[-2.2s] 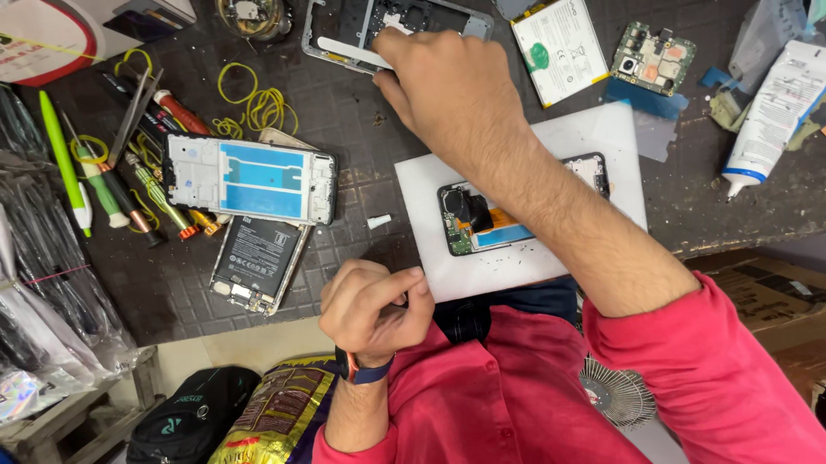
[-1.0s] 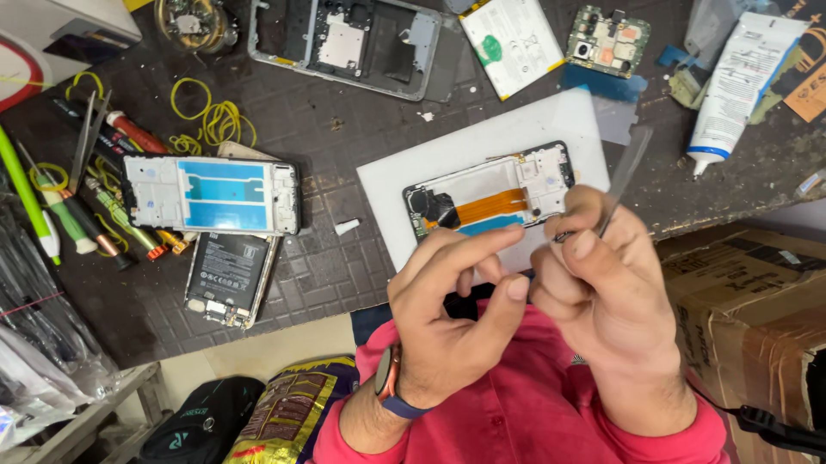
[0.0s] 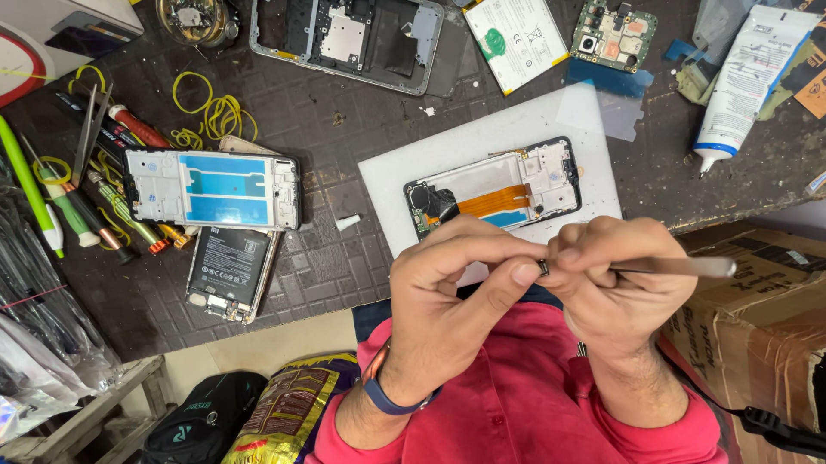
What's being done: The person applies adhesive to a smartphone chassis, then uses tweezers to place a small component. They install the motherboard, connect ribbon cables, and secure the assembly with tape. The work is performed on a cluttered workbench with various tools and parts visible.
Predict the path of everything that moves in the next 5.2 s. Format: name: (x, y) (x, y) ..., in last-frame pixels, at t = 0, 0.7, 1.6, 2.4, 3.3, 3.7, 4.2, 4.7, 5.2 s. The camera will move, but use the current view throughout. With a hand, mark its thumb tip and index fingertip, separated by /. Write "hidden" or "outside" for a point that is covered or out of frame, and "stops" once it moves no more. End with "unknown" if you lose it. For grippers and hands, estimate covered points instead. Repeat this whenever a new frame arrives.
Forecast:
metal tweezers: (665, 267) (694, 205) (671, 214) (633, 215) (582, 153) (584, 149) (584, 142) (658, 179) (637, 178)
tiny dark phone component: (543, 267) (621, 237) hidden (602, 224) (564, 160) stops
left hand: (529, 265)/(532, 255) (431, 160)/(420, 159) (371, 105)/(367, 93) (373, 101)/(370, 96) (372, 104)/(370, 98) (375, 102)/(373, 97) (375, 102)/(375, 96) (375, 103)/(371, 95) (373, 117)/(368, 107)
right hand: (543, 267)/(575, 253) (629, 237)/(634, 236) (631, 227)/(635, 218) (606, 229)/(619, 212) (569, 170)/(577, 143) (570, 163)/(585, 144) (576, 155)/(583, 140) (640, 209)/(632, 200) (639, 222)/(646, 189)

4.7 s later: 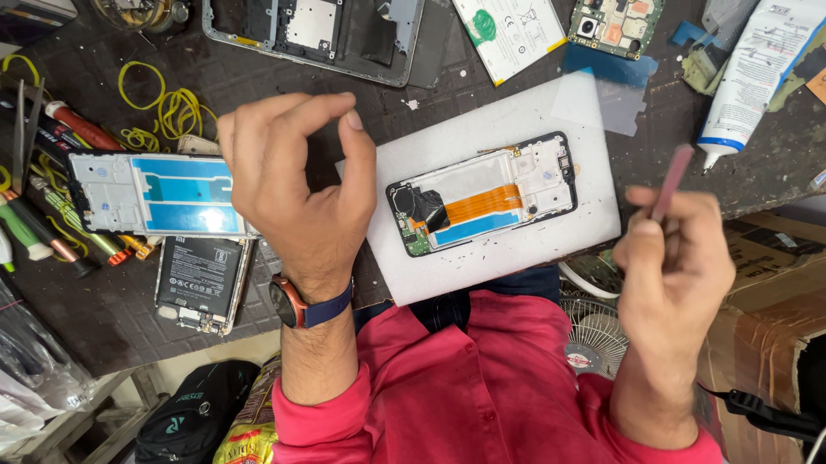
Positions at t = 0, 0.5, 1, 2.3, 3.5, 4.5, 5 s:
metal tweezers: (667, 191) (649, 193) (628, 141) (656, 131) stops
green phone motherboard: (613, 23) (613, 23) (613, 23) (617, 13) (587, 181) (579, 178) (561, 187)
left hand: (349, 111)/(343, 104) (346, 129)/(339, 120) (346, 131)/(338, 120) (349, 131)/(343, 121) (534, 244)/(527, 228) (530, 238)/(522, 222) (535, 237)/(527, 217)
right hand: (644, 217)/(635, 207) (643, 230)/(651, 195) (619, 160)/(637, 130) (650, 26)/outside (611, 205)/(635, 193) (604, 205)/(629, 182) (589, 213)/(616, 183)

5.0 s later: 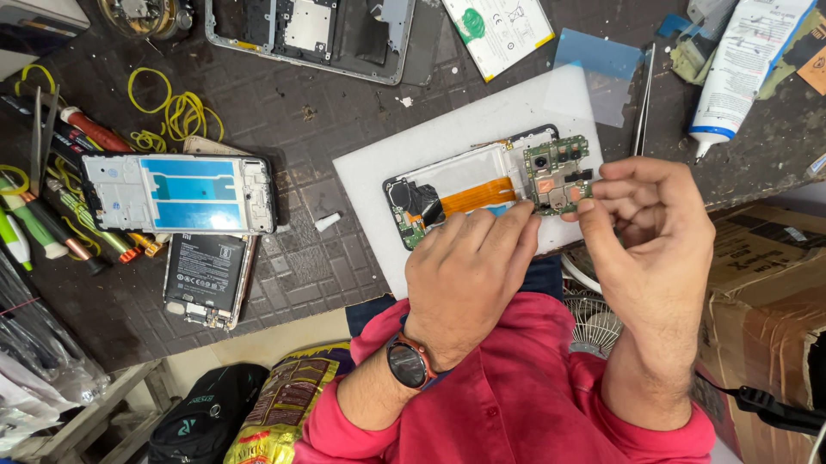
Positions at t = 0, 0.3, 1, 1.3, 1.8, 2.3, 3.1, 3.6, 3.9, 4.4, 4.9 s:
green phone motherboard: (559, 175) (559, 175) (542, 171) (540, 171) (538, 171) (536, 168) (535, 165) (538, 157) stops
left hand: (531, 224)/(522, 204) (531, 222)/(521, 213) (508, 225)/(499, 222) (503, 226)/(494, 225) (500, 228)/(491, 227) (500, 230)/(490, 227) (482, 208)/(475, 186) (515, 204)/(521, 159) (512, 199)/(513, 157) (515, 197)/(514, 159) (522, 199)/(517, 161)
right hand: (586, 200)/(612, 169) (586, 200)/(612, 169) (570, 191)/(589, 166) (565, 194)/(584, 166) (564, 194)/(582, 164) (550, 189)/(577, 163) (549, 205)/(544, 176) (554, 213)/(539, 169) (555, 217)/(536, 172) (552, 221)/(544, 174) (554, 229)/(548, 182)

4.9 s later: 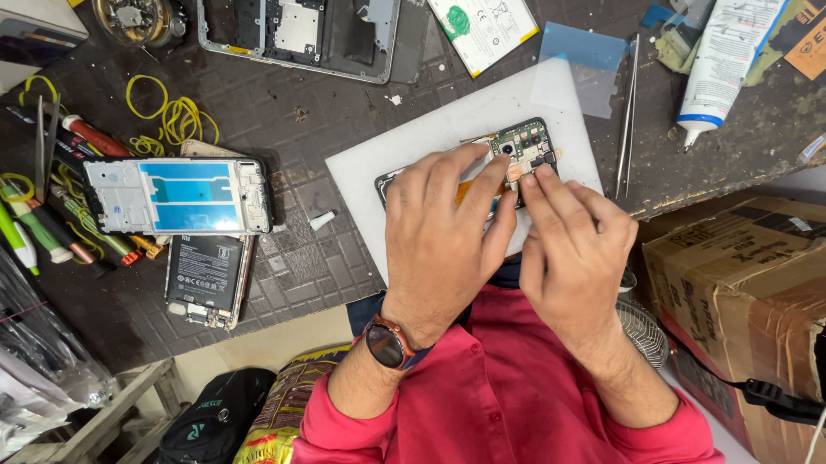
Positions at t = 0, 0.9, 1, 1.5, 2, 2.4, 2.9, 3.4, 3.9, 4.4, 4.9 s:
thin black antenna cable: hidden (480, 224) (480, 224) (480, 224) (480, 224) (460, 229) (449, 234) (470, 227) (499, 218) (510, 214) (515, 213)
left hand: (507, 196)/(501, 159) (359, 249)/(363, 219) (380, 239)/(374, 216) (467, 244)/(408, 160) (459, 242)/(416, 157) (429, 257)/(402, 170) (417, 248)/(410, 196) (435, 242)/(425, 235) (494, 237)/(487, 216) (497, 226)/(489, 214) (496, 228)/(488, 212)
right hand: (543, 226)/(534, 179) (568, 226)/(540, 180) (564, 226)/(537, 180) (551, 209)/(553, 174) (541, 207)/(540, 177) (475, 243)/(476, 219) (462, 236)/(464, 227) (494, 232)/(515, 205) (598, 216)/(605, 207) (552, 225)/(571, 210) (542, 215)/(561, 204)

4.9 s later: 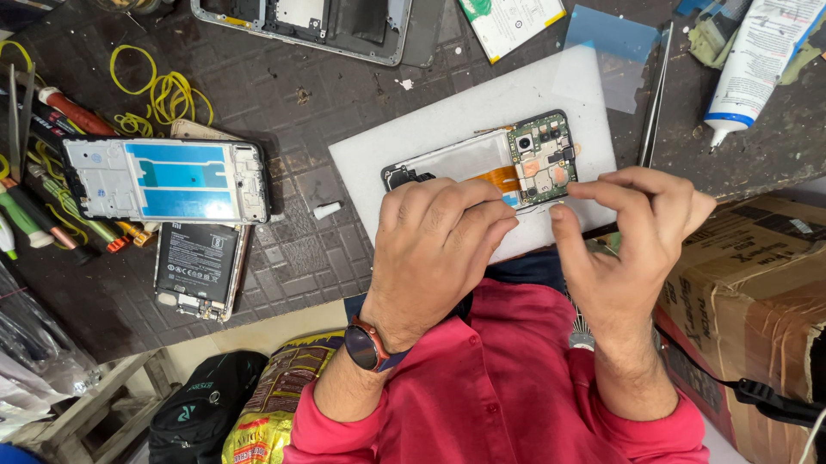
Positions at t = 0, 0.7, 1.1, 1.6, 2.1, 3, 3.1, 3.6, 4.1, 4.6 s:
thin black antenna cable: (532, 210) (556, 197) (549, 199) (550, 196) (550, 195) stops
left hand: (509, 225)/(502, 207) (542, 210)/(546, 184) (529, 214)/(536, 190) (536, 209)/(536, 190) (537, 210)/(536, 187) (538, 200)/(535, 183) (538, 201)/(535, 182) (536, 206)/(535, 183) (534, 211)/(537, 182) (538, 200)/(536, 179)
right hand: (557, 210)/(578, 200) (559, 199)/(572, 204) (560, 197)/(571, 201) (562, 198)/(572, 187) (562, 201)/(568, 190) (560, 201)/(565, 190) stops

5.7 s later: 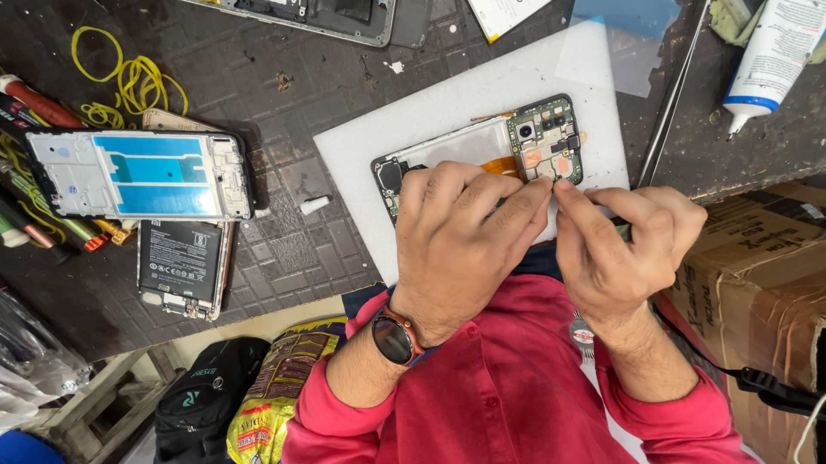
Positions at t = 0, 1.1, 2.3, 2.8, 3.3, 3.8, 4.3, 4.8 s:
thin black antenna cable: (552, 187) hidden hidden hidden hidden hidden (519, 205) (508, 211)
left hand: (543, 203)/(543, 178) (527, 210)/(530, 192) (518, 218)/(519, 201) (516, 218)/(517, 199) (513, 218)/(515, 202) (514, 217)/(513, 205) (500, 224)/(497, 207) (484, 229)/(485, 211)
right hand: (564, 190)/(563, 183) (611, 182)/(637, 160) (572, 195)/(570, 194) (552, 201)/(547, 193) (557, 219)/(541, 191) (562, 207)/(547, 194) (566, 211)/(543, 196) (562, 208)/(525, 204)

